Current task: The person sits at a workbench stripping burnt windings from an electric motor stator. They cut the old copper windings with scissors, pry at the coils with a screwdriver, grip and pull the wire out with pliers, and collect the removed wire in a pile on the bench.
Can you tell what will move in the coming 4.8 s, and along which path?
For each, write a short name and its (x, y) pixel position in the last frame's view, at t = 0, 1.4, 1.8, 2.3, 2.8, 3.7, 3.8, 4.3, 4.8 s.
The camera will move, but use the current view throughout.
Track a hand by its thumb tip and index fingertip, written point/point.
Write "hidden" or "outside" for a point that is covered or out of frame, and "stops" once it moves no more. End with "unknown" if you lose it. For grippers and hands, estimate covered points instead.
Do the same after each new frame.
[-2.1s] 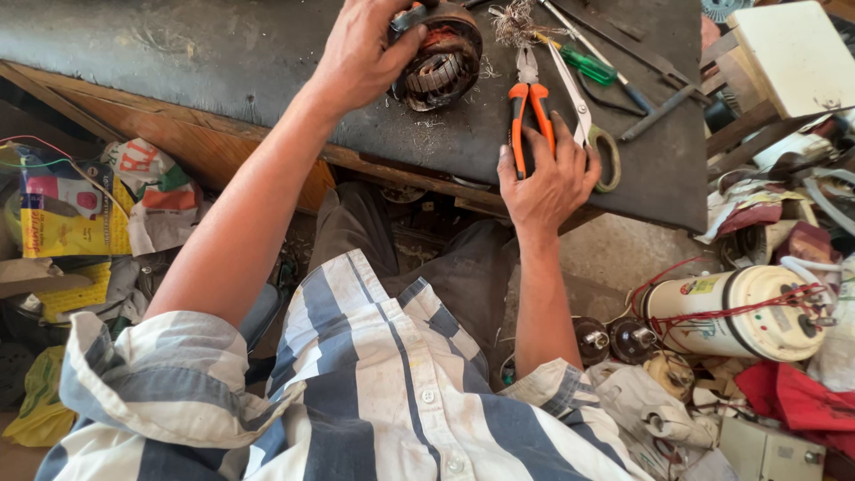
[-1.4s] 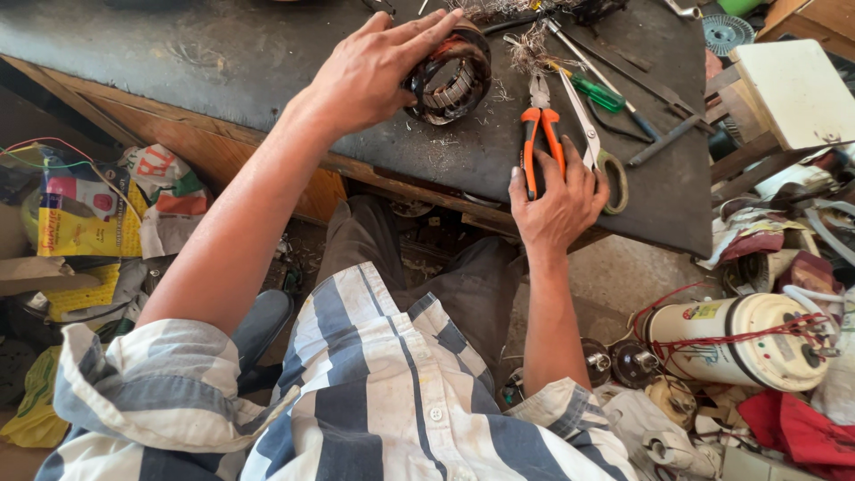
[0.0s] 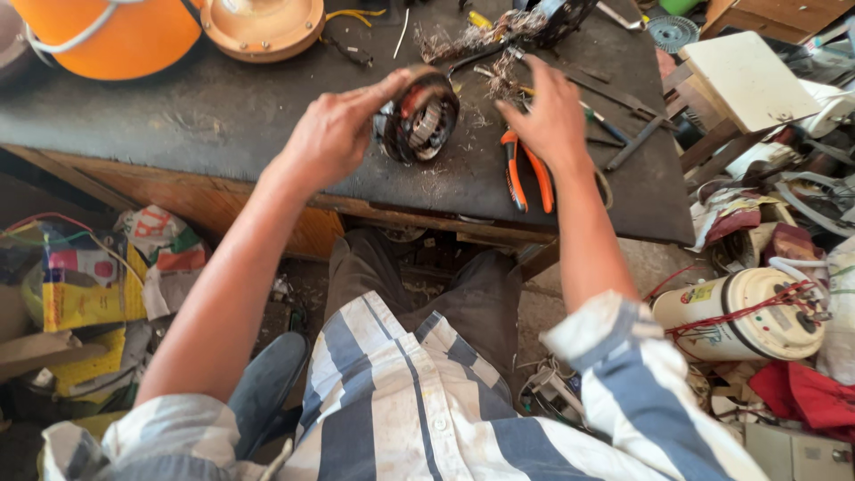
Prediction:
burnt motor stator: (418, 118) (417, 112) (403, 108) (398, 108) (416, 112) (425, 110) (427, 110) (442, 116) (429, 108)
tangled bunch of scrap wire: (501, 76) (422, 13) (467, 103) (457, 21) (414, 44) (444, 9) (446, 15) (444, 34) (425, 39)
left hand: (357, 119)/(409, 63) (363, 147)/(393, 70) (345, 144)/(370, 79) (344, 145)/(364, 86) (377, 162)/(402, 92) (393, 165)/(426, 94) (396, 167)/(429, 97) (421, 164)/(453, 106) (401, 168)/(427, 96)
right hand: (498, 108)/(532, 56) (457, 43)/(450, 3) (485, 127)/(476, 86) (457, 43)/outside (411, 41)/(418, 17) outside outside outside outside

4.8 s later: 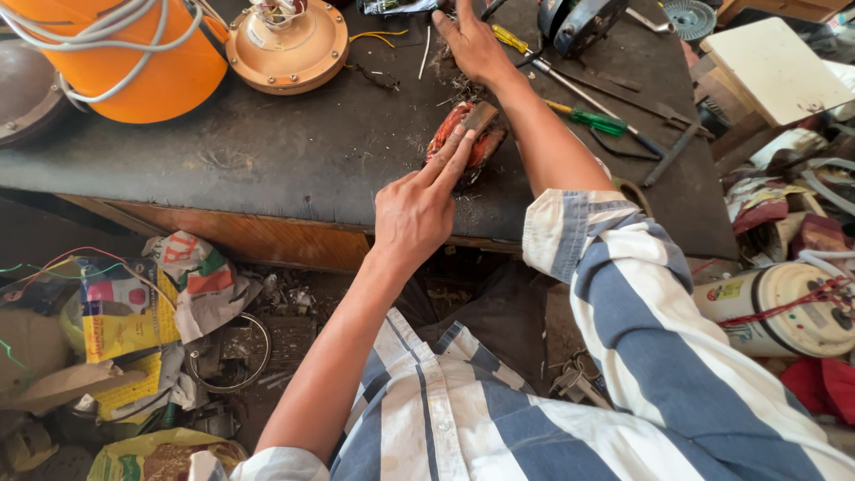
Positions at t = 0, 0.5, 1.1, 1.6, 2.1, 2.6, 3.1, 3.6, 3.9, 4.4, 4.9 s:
burnt motor stator: (466, 139) (460, 142) (464, 146) (412, 130) (401, 130) stops
green-handled scissors: (612, 178) (612, 178) (612, 178) (612, 178) (612, 178) (604, 179) (571, 208) (400, 201) (394, 193) (418, 288) (446, 321)
tangled bunch of scrap wire: (452, 60) (483, 65) stops
left hand: (438, 199)/(466, 130) (425, 188)/(450, 119) (412, 182)/(439, 110) (398, 169)/(356, 101) (369, 155)/(348, 118) (380, 158)/(341, 110) (362, 161)/(335, 109) (359, 164)/(334, 109) (355, 163)/(329, 106) (296, 159)/(266, 124) (364, 143)/(322, 92)

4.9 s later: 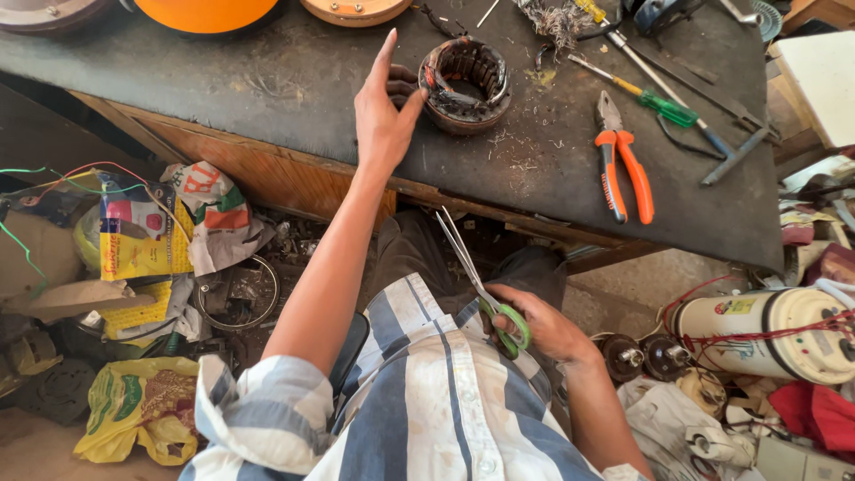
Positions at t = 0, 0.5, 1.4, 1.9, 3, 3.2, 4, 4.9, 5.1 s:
burnt motor stator: (465, 84) (465, 85) (519, 117) (526, 106) (492, 97) (487, 97) (494, 101) (528, 123) (534, 127)
green-handled scissors: (482, 290) (499, 293) (620, 245) (670, 177) (664, 156) stops
green and yellow screwdriver: (641, 95) (641, 95) (641, 95) (641, 95) (667, 98) (657, 157) (584, 169) (567, 204) (557, 210)
left hand: (420, 93)/(389, 28) (445, 50)/outside (525, 123)/(530, 49) (534, 105)/(537, 49) (474, 89)/(506, 8) (464, 89)/(494, 11) (524, 92)/(514, 22) (564, 126)/(544, 64) (569, 132)/(553, 68)
right hand: (494, 319)/(478, 294) (508, 327)/(495, 296) (601, 293)/(624, 237) (666, 212)/(689, 158) (699, 105)/(696, 93) (694, 164)/(688, 159) (603, 194)/(613, 171) (578, 233)/(574, 200) (569, 248)/(566, 206)

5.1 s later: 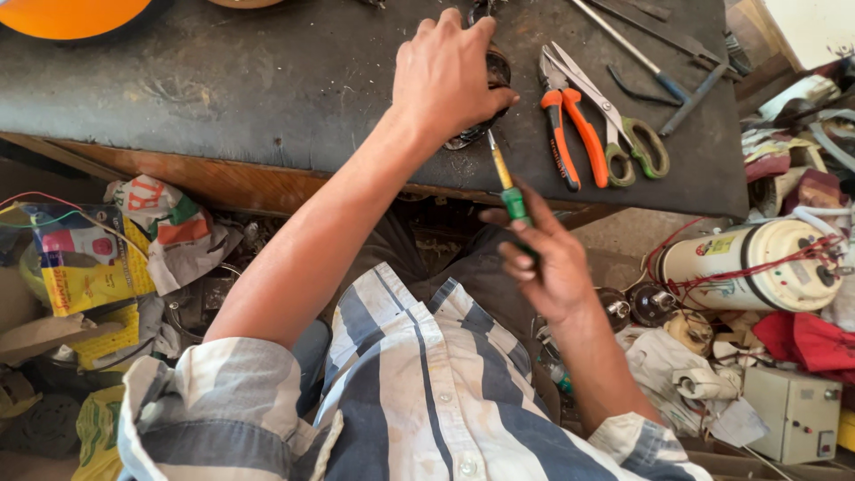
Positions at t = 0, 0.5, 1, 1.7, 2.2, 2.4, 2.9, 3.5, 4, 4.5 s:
burnt motor stator: (474, 96) (474, 86) (485, 118) (481, 113) (481, 104) (483, 105) (494, 116) (493, 108) (495, 114) (500, 116)
green and yellow screwdriver: (508, 184) (501, 191) (506, 201) (508, 189) (553, 223) (585, 208) (568, 205) (536, 200) (569, 197) (562, 185)
left hand: (509, 98)/(482, 28) (520, 112)/(535, 37) (525, 136)/(526, 80) (518, 83)/(515, 58) (536, 89)/(513, 71) (535, 83)/(519, 69) (545, 77)/(538, 69) (531, 61)/(524, 64) (539, 66)/(536, 65) (545, 71)/(539, 69)
right hand: (522, 224)/(517, 179) (503, 232)/(498, 192) (524, 237)/(507, 202) (523, 225)/(509, 183) (549, 259)/(559, 220) (585, 244)/(600, 209) (575, 233)/(579, 201) (539, 231)/(545, 205) (576, 228)/(579, 199) (576, 217)/(572, 190)

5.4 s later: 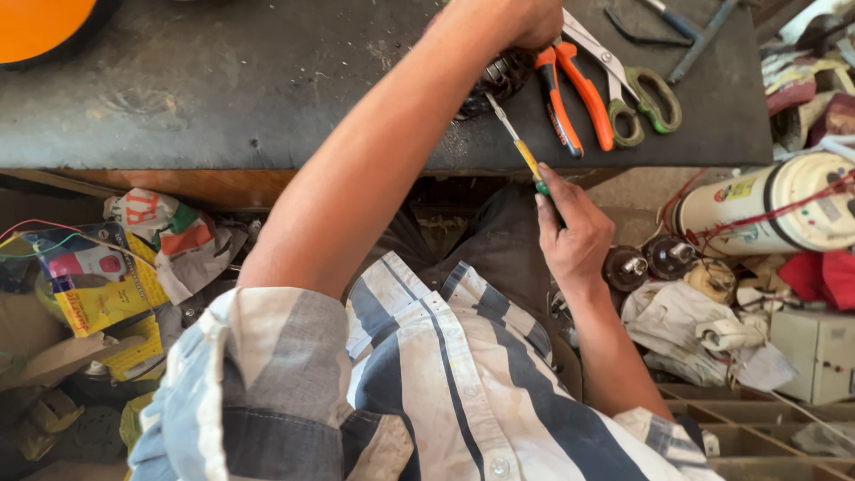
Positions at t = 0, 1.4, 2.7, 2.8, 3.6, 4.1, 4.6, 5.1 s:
burnt motor stator: (496, 77) (494, 81) hidden hidden (485, 85) (479, 85) (468, 85) (456, 85)
green-handled scissors: (613, 65) (613, 65) (613, 65) (613, 65) (621, 83) (618, 203) (510, 198) (496, 186)
green and yellow screwdriver: (533, 167) (524, 127) (623, 158) (669, 127) hidden hidden (485, 5) (485, 5)
right hand: (539, 194)/(543, 164) (549, 164)/(540, 138) (655, 173)/(669, 156) (702, 144)/(709, 132) (627, 136)/(652, 78) (601, 263)/(614, 193) (533, 237)/(500, 212) (503, 225)/(484, 190)

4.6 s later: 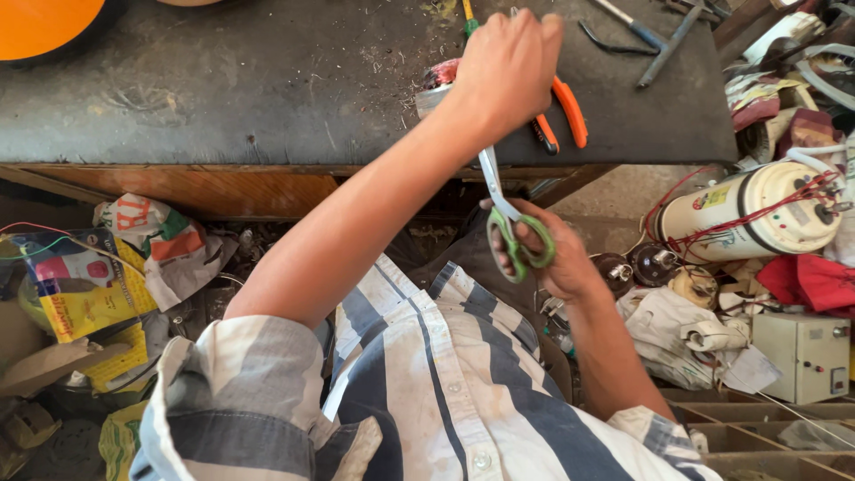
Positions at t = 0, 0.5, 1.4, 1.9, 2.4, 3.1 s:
burnt motor stator: (454, 88) (443, 88) (474, 84) (473, 85) (479, 87) hidden
green-handled scissors: (496, 190) (482, 181) (471, 142) stops
left hand: (535, 69)/(540, 34) (530, 60)/(532, 40) (526, 48)/(504, 26) (522, 47)/(501, 23) (525, 50)/(511, 20) unknown
right hand: (517, 225)/(487, 206) (489, 216)/(472, 187) (471, 166)/(457, 147) (469, 175)/(457, 151) (479, 166)/(457, 146) (479, 170)/(453, 155)

